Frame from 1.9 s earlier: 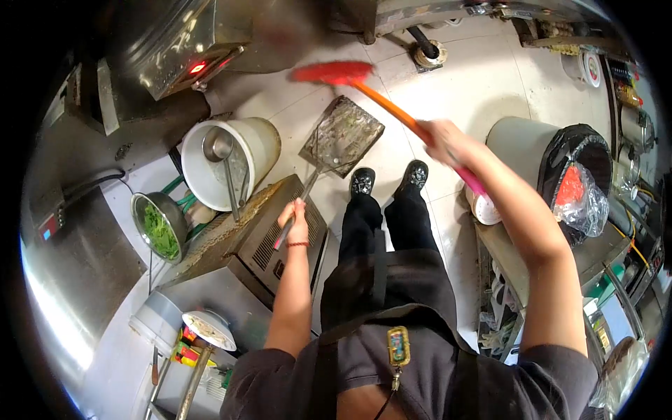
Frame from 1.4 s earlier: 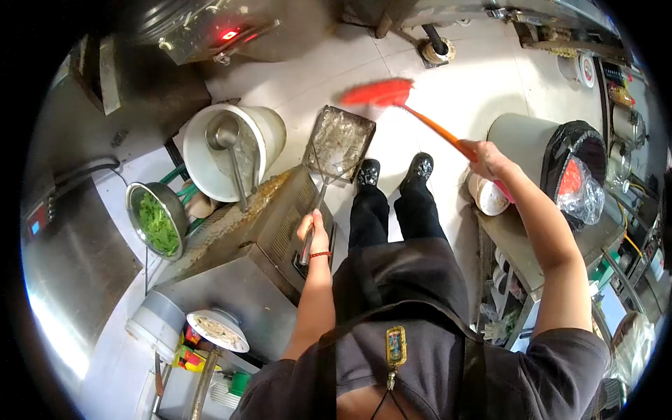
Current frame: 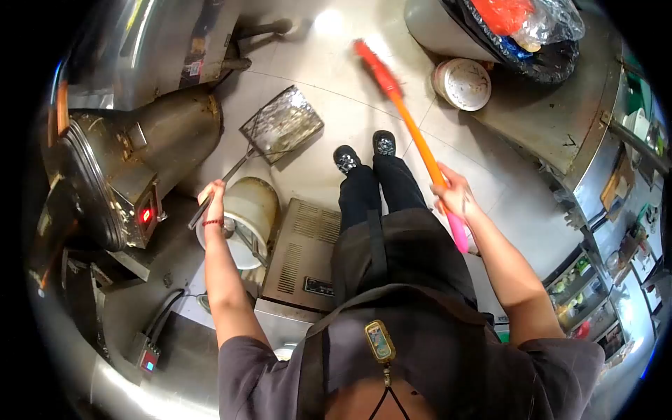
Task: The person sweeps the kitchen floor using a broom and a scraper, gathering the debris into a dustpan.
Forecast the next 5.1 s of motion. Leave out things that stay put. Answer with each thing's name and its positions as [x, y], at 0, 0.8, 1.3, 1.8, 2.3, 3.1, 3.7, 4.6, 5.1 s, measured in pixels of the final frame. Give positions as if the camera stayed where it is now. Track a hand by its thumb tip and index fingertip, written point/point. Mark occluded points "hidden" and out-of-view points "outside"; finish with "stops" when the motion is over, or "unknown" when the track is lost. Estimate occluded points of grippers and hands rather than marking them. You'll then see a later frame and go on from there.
red broom with orange handle: [407, 121] [477, 213] [406, 195] [368, 192] [365, 196] [450, 309] [501, 245] [489, 212] [431, 187]
long-handled metal dustpan: [277, 128] [348, 91] [322, 97] [322, 100] [333, 116] [447, 219] [479, 178] [467, 161] [420, 134]
left hand: [222, 184]/[219, 196] [254, 109]/[248, 120] [241, 100]/[232, 103] [252, 86]/[246, 89] [272, 85]/[261, 89] [406, 160]/[389, 168] [443, 128]/[433, 130] [423, 137]/[414, 147] [382, 112]/[371, 118]
right hand: [426, 189]/[429, 164] [464, 277]/[472, 260] [372, 217]/[383, 210] [328, 218]/[338, 211] [320, 217]/[323, 212] [359, 331]/[382, 327] [467, 262]/[474, 258] [460, 264]/[469, 253] [400, 253]/[410, 237]

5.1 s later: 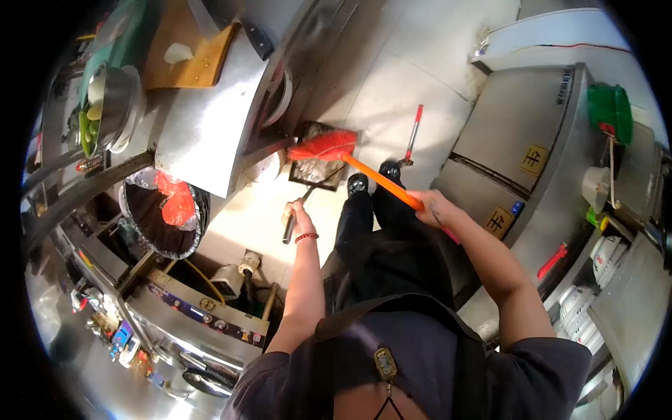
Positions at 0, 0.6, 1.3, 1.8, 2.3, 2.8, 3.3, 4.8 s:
red broom with orange handle: [362, 168] [512, 159] [534, 51] outside outside outside hidden hidden
long-handled metal dustpan: [319, 168] [343, 158] [484, 10] outside hidden hidden hidden hidden
left hand: [296, 201]/[299, 210] [285, 198]/[287, 210] outside outside unknown
right hand: [421, 209]/[409, 195] [511, 241]/[518, 217] [549, 117]/[547, 106] [538, 21]/[537, 22] outside outside unknown

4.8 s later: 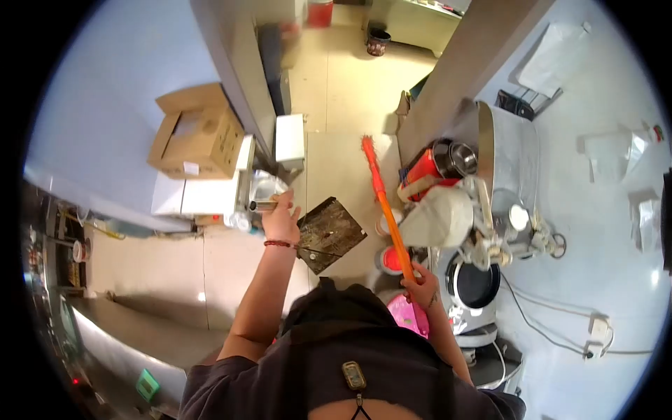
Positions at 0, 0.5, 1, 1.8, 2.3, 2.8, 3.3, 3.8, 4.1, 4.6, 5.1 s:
red broom with orange handle: [386, 210] [397, 113] [385, 79] [346, 43] [315, 34] [302, 42] [287, 50] [289, 61] [281, 46] [307, 47] [310, 71]
long-handled metal dustpan: [326, 234] [353, 79] [342, 45] [318, 33] [308, 44] [315, 50] [312, 62] [312, 62] [313, 65] [315, 61] [321, 70]
left hand: [289, 193]/[283, 197] [318, 60]/[314, 63] [312, 39]/[313, 42] [300, 35]/[302, 35] [314, 43]/[315, 42] [340, 47]/[343, 45] [340, 57]/[340, 56] [336, 54]/[338, 51] [340, 57]/[343, 53] [334, 57]/[338, 55] [349, 59]/[352, 56]
right hand: [405, 284]/[412, 265] [405, 134]/[406, 131] [392, 86]/[392, 88] [359, 42]/[360, 46] [323, 37]/[323, 38] [313, 36]/[310, 38] [297, 40]/[295, 44] [296, 46]/[294, 50] [293, 36]/[291, 40] [312, 35]/[310, 40] [320, 59]/[319, 62]

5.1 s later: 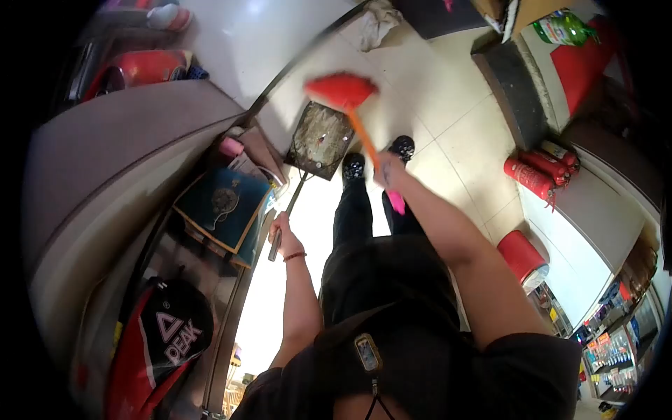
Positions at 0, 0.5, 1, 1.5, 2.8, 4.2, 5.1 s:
red broom with orange handle: [357, 126] [343, 72] [456, 152] [606, 179] hidden hidden hidden
long-handled metal dustpan: [318, 144] [312, 145] [328, 154] [550, 114] hidden hidden hidden
left hand: [280, 213]/[282, 224] [264, 225]/[270, 227] [262, 212]/[267, 210] [508, 65]/[507, 70] unknown
right hand: [378, 168]/[375, 160] [363, 114]/[364, 109] [505, 235]/[500, 209] [597, 236]/[593, 223] unknown

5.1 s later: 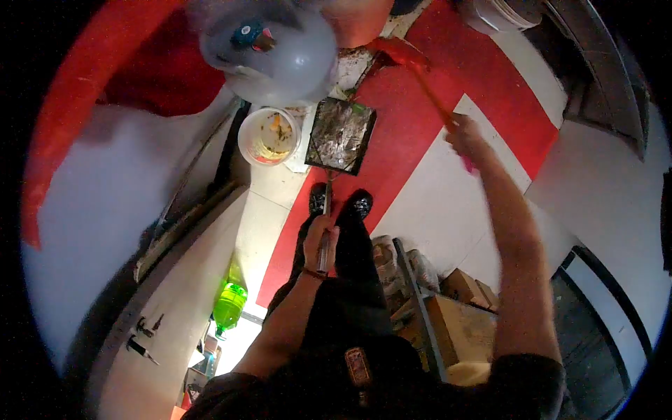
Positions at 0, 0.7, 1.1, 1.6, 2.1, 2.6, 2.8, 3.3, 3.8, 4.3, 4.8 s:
red broom with orange handle: [428, 92] [385, 112] [417, 96] [419, 76] [414, 118] [398, 166] [432, 213] [419, 219] [584, 104] [539, 54] [544, 66]
long-handled metal dustpan: [340, 140] [339, 140] [337, 147] [352, 145] [347, 148] [347, 168] [360, 186] [355, 186] [491, 126] [520, 70] [505, 67]
left hand: [336, 227]/[332, 221] [334, 230]/[330, 228] [331, 232]/[327, 229] [329, 230]/[326, 228] [325, 235]/[321, 234] [320, 252]/[309, 253] [341, 259]/[330, 262] [354, 241]/[337, 249] [466, 164]/[459, 177] [507, 113]/[509, 120] [512, 118]/[510, 123]
right hand: [448, 142]/[443, 123] [426, 164]/[414, 148] [457, 156]/[445, 133] [461, 114]/[457, 110] [459, 177]/[449, 158] [420, 229]/[421, 209] [468, 279]/[470, 255] [456, 284]/[457, 257] [588, 150]/[583, 140] [560, 92]/[555, 90] [574, 101]/[566, 96]

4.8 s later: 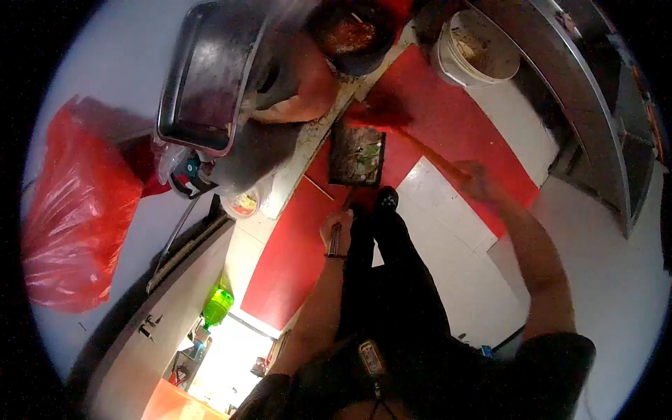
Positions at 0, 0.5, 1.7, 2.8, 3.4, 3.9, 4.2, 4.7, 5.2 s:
red broom with orange handle: [415, 142] [397, 126] [466, 190] [564, 119] [573, 181] [580, 193] [586, 212] [570, 207] [556, 207]
long-handled metal dustpan: [356, 159] [336, 164] [369, 179] [606, 68] [597, 87] [591, 118] [612, 146] [614, 177] [621, 169]
left hand: [347, 215]/[346, 218] [337, 224]/[336, 228] [347, 201]/[350, 207] unknown
right hand: [455, 179]/[451, 172] [436, 157]/[429, 150] [501, 280]/[504, 260] [567, 145]/[564, 133] [582, 255]/[576, 237] [588, 292]/[581, 278] [591, 304]/[584, 291] [571, 292]/[560, 280] [558, 306]/[547, 288]

